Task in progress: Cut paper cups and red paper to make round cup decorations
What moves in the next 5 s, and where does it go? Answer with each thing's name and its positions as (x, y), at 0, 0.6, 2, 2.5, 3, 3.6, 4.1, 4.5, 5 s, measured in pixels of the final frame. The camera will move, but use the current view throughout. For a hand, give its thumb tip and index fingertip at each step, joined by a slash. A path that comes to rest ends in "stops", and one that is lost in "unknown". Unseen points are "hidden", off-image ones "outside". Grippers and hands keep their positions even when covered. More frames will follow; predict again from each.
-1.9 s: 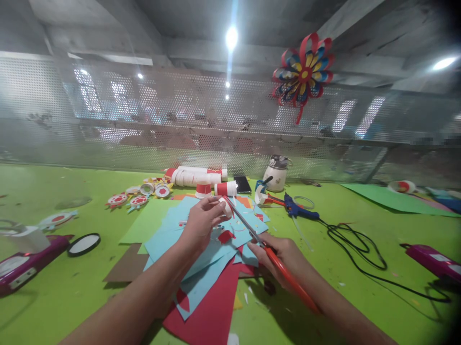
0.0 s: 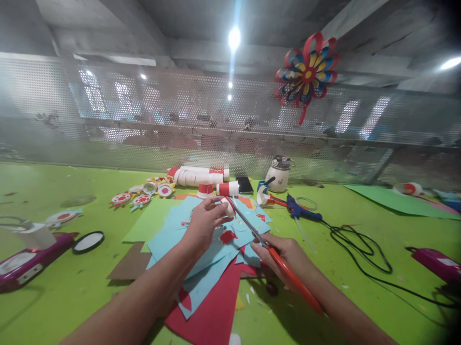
right hand: (254, 246)/(254, 253) (254, 247)/(255, 254) (254, 247)/(253, 251) (255, 248)/(254, 253) (256, 248)/(256, 254) (256, 248)/(255, 252) (255, 247)/(254, 253) (255, 245)/(264, 263) (254, 244)/(255, 256)

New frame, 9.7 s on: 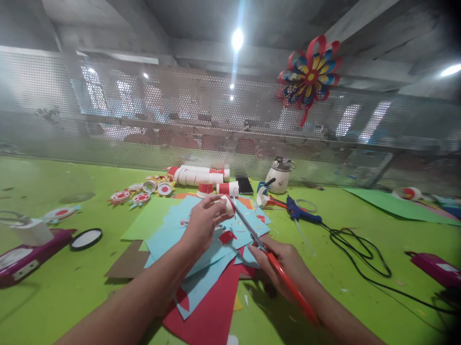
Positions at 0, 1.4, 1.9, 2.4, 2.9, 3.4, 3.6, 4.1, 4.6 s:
right hand: (251, 248)/(254, 258) (253, 249)/(256, 258) (254, 250)/(257, 259) (255, 248)/(256, 255) (258, 251)/(257, 257) (267, 256)/(262, 258) stops

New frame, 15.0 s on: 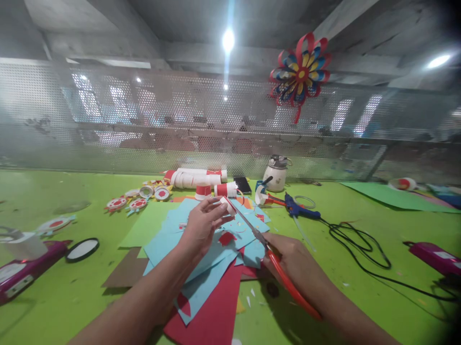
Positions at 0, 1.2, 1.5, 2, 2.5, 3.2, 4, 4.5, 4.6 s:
red-handled scissors: (268, 248) (277, 242) (278, 245) (273, 246) (273, 247) (280, 243) (279, 236) (275, 235) (281, 233)
left hand: (229, 204)/(223, 200) (237, 209)/(230, 194) (235, 207)/(230, 191) (234, 208)/(234, 193) (236, 207)/(235, 195) (235, 207)/(227, 187) (236, 209)/(229, 190) (219, 199)/(232, 199) (219, 200)/(229, 201)
right hand: (266, 254)/(255, 246) (269, 242)/(261, 233) (269, 246)/(258, 233) (258, 249)/(260, 232) (260, 248)/(260, 235) (268, 239)/(263, 236) (265, 233)/(262, 230) (269, 229)/(272, 220) (276, 229)/(279, 224)

